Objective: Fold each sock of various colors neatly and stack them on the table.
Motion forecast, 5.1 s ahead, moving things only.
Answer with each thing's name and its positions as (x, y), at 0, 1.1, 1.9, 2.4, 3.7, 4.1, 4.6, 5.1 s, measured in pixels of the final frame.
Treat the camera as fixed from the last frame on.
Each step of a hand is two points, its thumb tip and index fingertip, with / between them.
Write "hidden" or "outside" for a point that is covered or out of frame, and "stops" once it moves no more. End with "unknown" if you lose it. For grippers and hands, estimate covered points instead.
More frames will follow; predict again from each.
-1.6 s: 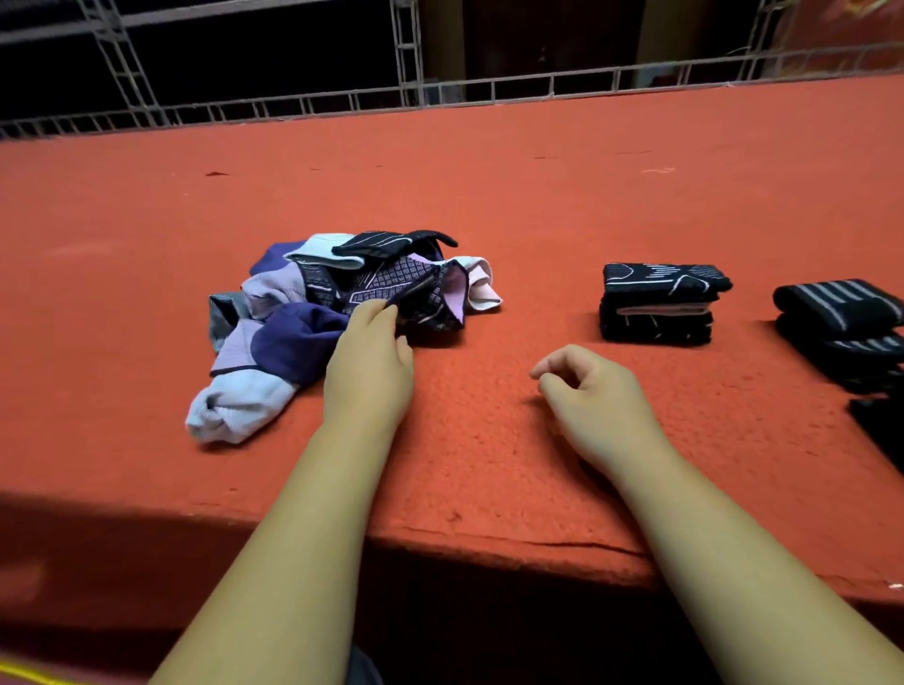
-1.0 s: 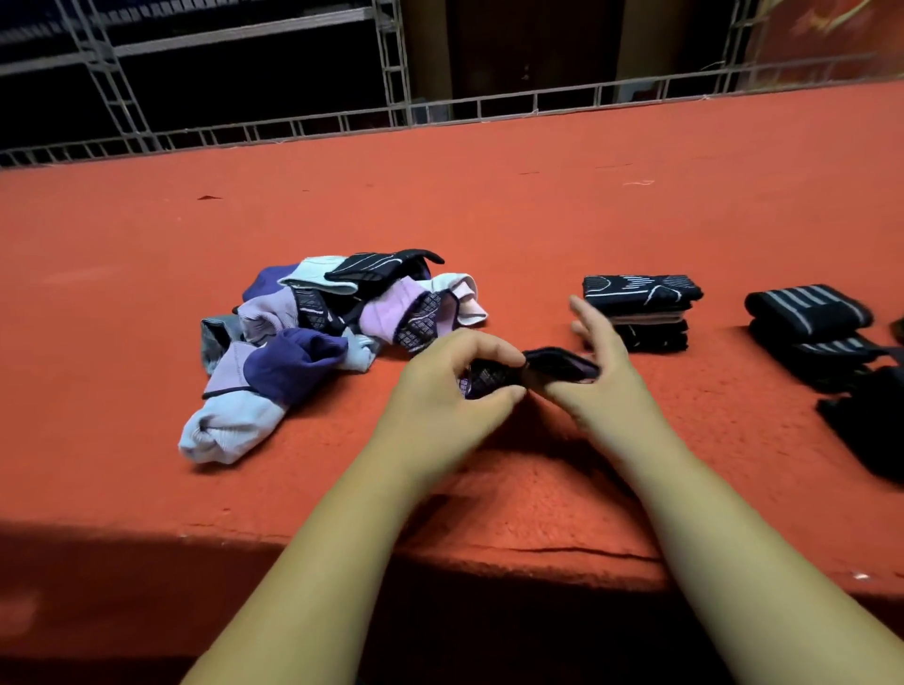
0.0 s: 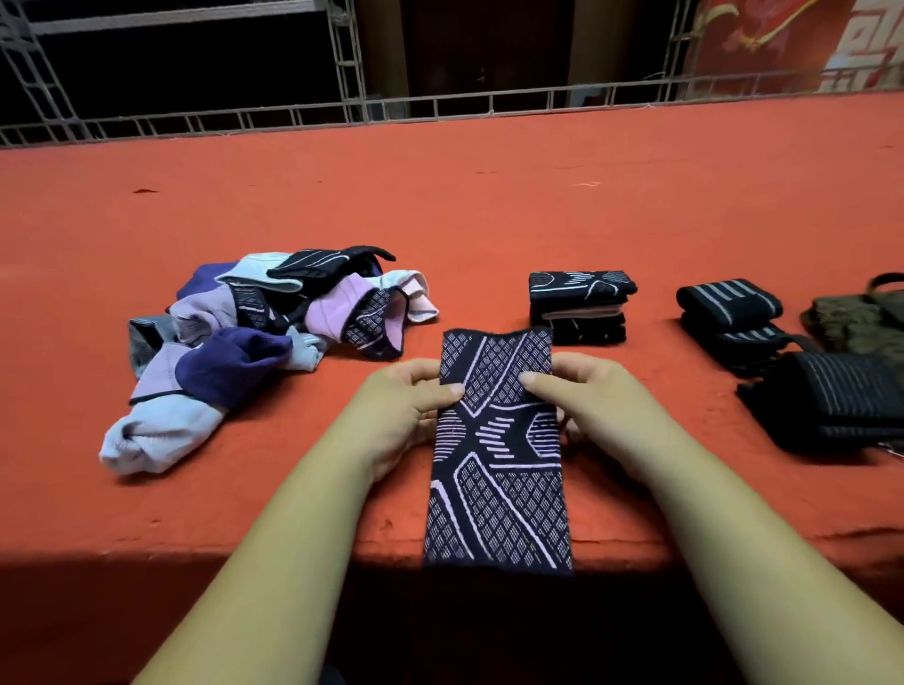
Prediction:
black sock with lilac pattern: (497, 445) (500, 460) (515, 455) (502, 425) (511, 407) (510, 393) (524, 373) (596, 361)
left hand: (462, 394)/(465, 381) (438, 409)/(453, 381) (466, 428)/(467, 391) (461, 386)/(464, 357) (448, 383)/(476, 388) (470, 394)/(480, 374) (488, 367)/(485, 356) (562, 381)/(555, 369)
right hand: (526, 381)/(523, 388) (567, 397)/(529, 388) (542, 417)/(536, 378) (531, 408)/(527, 406) (577, 413)/(529, 395) (555, 379)/(528, 346) (564, 377)/(587, 351) (648, 369)/(644, 365)

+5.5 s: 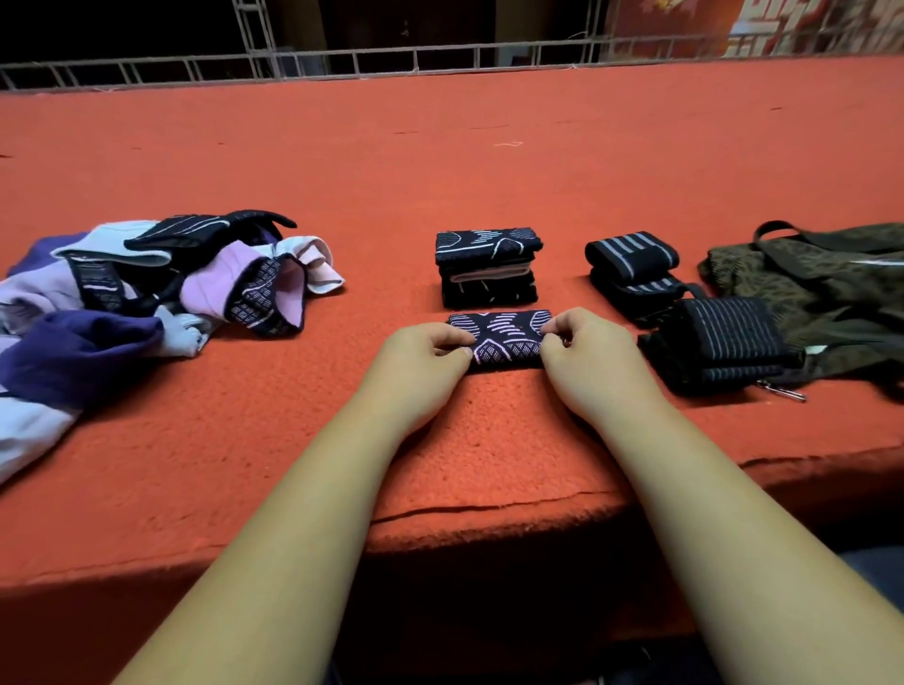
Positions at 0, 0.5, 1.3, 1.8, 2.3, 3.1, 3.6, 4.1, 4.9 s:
black sock with lilac pattern: (503, 339) (479, 344) (421, 350) stops
black patterned sock with lilac lining: (246, 288) (246, 288) (243, 285) (324, 377) (331, 428) (325, 379) (355, 389) (373, 412) (295, 436)
left hand: (466, 353)/(476, 340) (432, 351)/(439, 343) (298, 351)/(277, 306) (268, 354)/(284, 391) (324, 382)/(337, 360) (212, 304)/(216, 310) (275, 288)/(297, 279) (311, 319)/(317, 312) (252, 277)/(266, 295)
right hand: (555, 337)/(543, 330) (524, 323)/(515, 321) (368, 370)/(359, 376) (369, 320)/(388, 367) (349, 401)/(347, 410) (407, 420)/(398, 424) (341, 357)/(359, 376) (357, 352)/(341, 343) (333, 390)/(350, 361)

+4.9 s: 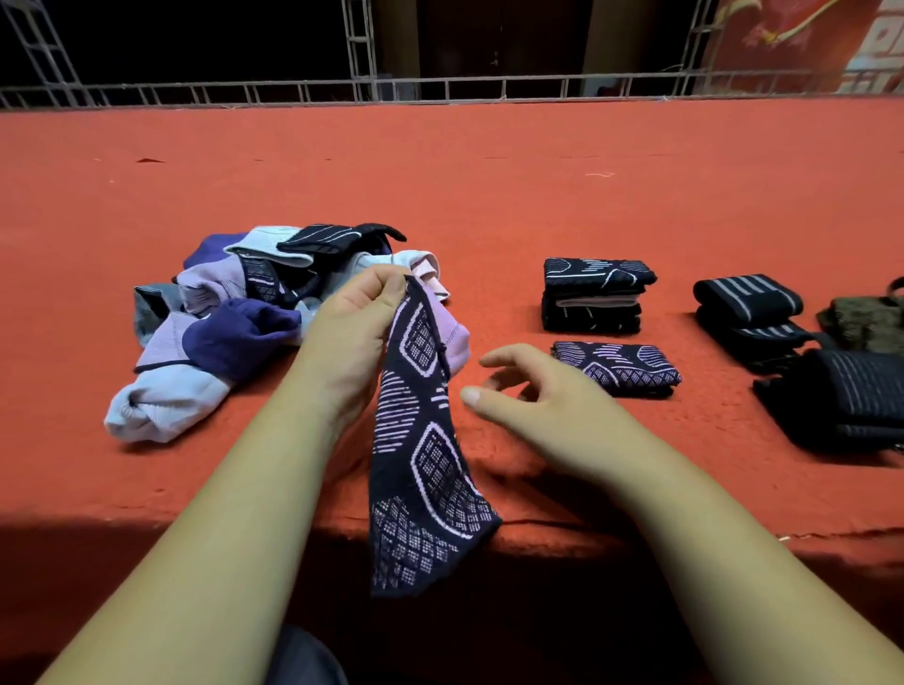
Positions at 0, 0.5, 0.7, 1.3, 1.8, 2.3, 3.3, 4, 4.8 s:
black patterned sock with lilac lining: (421, 431) (415, 431) (489, 425) (492, 449) (491, 432) (508, 434) (522, 416) (503, 439) (509, 459)
left hand: (410, 285)/(425, 303) (401, 296)/(417, 298) (419, 288)/(439, 273) (459, 332)/(461, 339) (439, 317)/(438, 302) (450, 330)/(456, 344) (487, 340)/(489, 335) (463, 397)/(468, 362) (443, 392)/(453, 373)
right hand: (469, 394)/(478, 370) (483, 365)/(482, 370) (510, 340)/(508, 350) (461, 374)/(505, 362) (474, 382)/(500, 386) (516, 353)/(506, 367) (556, 345)/(547, 358) (533, 391)/(527, 384) (580, 404)/(544, 394)

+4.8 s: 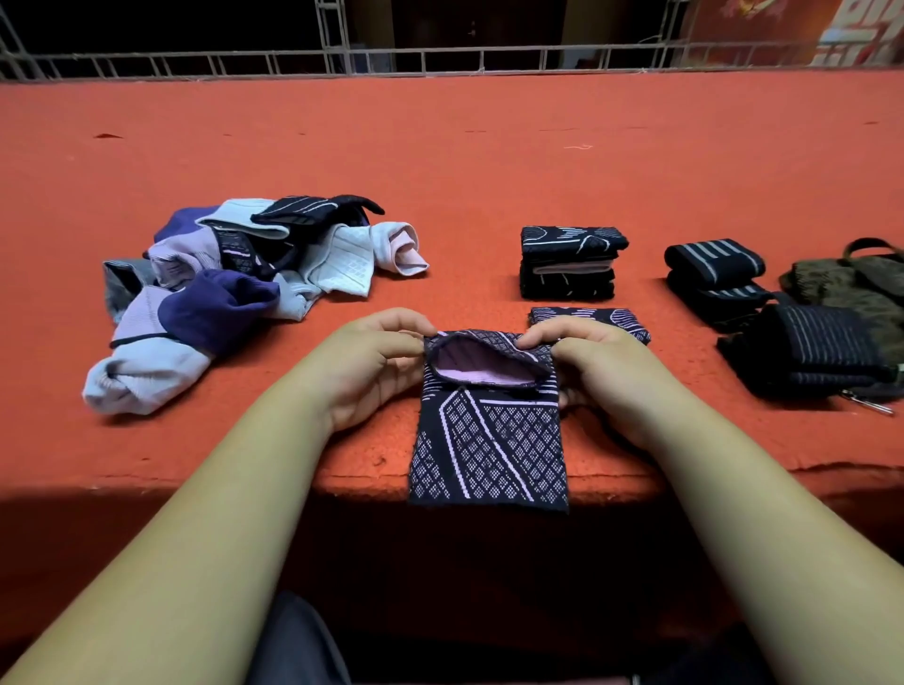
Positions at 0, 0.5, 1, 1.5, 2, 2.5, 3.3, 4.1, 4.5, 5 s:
black patterned sock with lilac lining: (489, 417) (489, 414) (492, 396) (486, 379) (485, 365) (492, 379) (576, 299) (586, 314) (582, 314) (595, 316)
left hand: (424, 356)/(433, 336) (462, 376)/(460, 343) (463, 379)/(473, 351) (450, 357)/(445, 326) (435, 356)/(455, 331) (451, 366)/(464, 366) (532, 317)/(508, 297) (540, 324)/(551, 308) (498, 326)/(509, 318) (357, 323)/(356, 301)
right hand: (556, 363)/(520, 353) (520, 362)/(530, 348) (515, 368)/(503, 354) (523, 364)/(510, 346) (537, 365)/(511, 337) (543, 369)/(510, 337) (632, 306)/(645, 292) (643, 322)/(637, 318) (630, 303)/(624, 288) (468, 330)/(457, 329)

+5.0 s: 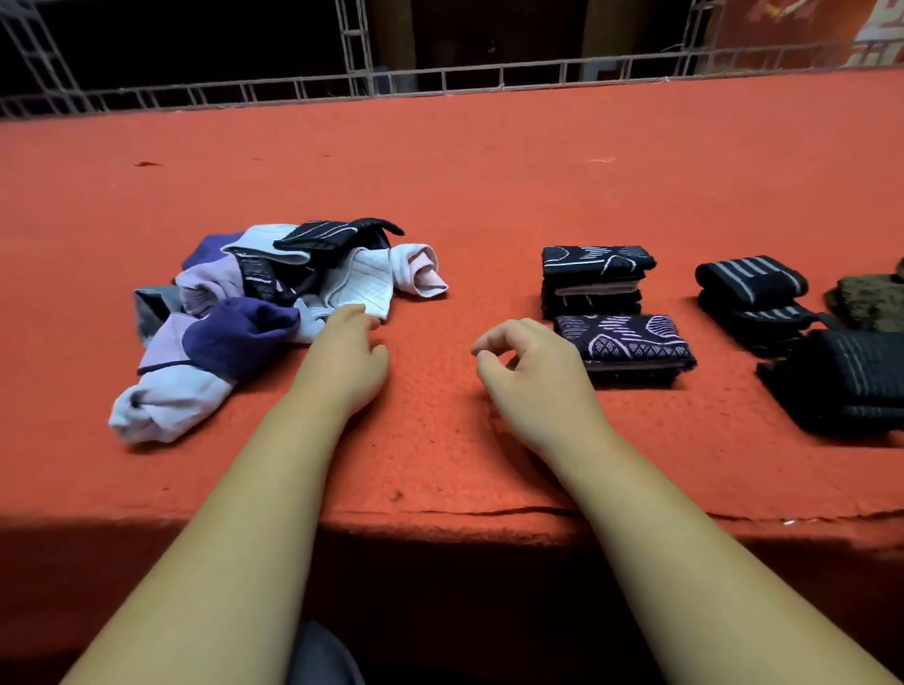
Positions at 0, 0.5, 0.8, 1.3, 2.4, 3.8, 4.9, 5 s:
white sock with gray pattern: (359, 282) (359, 282) (366, 277) (439, 324) (416, 365) (389, 435) (421, 465) (424, 471)
left hand: (375, 349)/(374, 325) (373, 346)/(368, 320) (385, 323)/(382, 304) (401, 350)/(414, 344) (316, 321)/(332, 326) (334, 379)/(337, 391) (366, 417)/(344, 410) (360, 398)/(342, 404)
right hand: (487, 358)/(476, 357) (474, 374)/(463, 375) (481, 379)/(468, 379) (470, 365)/(468, 341) (529, 419)/(516, 434) (442, 413)/(456, 409) (462, 434)/(451, 416) (462, 441)/(463, 430)

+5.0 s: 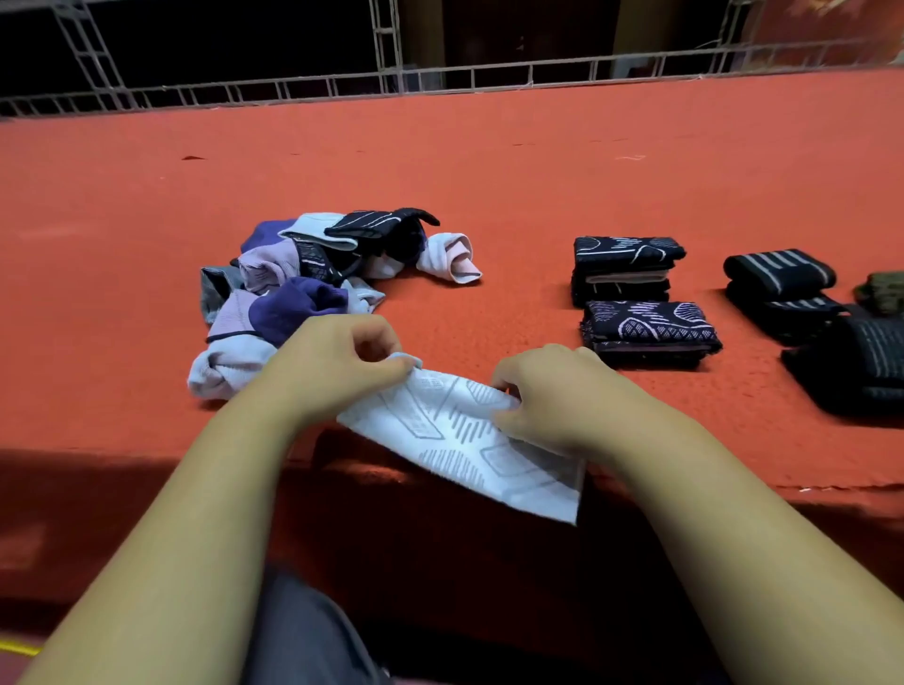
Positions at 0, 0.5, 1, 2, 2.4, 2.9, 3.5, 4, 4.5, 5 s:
white sock with gray pattern: (463, 435) (505, 448) (540, 440) (546, 405) (543, 392) (550, 419) (542, 379) (542, 370) (543, 366) (544, 343)
left hand: (411, 364)/(394, 369) (487, 311)/(501, 335) (503, 334)/(482, 330) (511, 366)/(518, 355) (497, 357)/(508, 336) (501, 359)/(513, 342) (512, 362)/(509, 337) (507, 352)/(505, 321) (493, 349)/(518, 349) (511, 323)/(517, 320)
right hand: (500, 407)/(501, 399) (505, 366)/(504, 384) (543, 343)/(541, 340) (581, 361)/(569, 374) (596, 361)/(567, 338) (622, 351)/(590, 359) (575, 369)/(569, 345) (580, 365)/(566, 350) (591, 367)/(571, 353) (598, 329)/(573, 330)

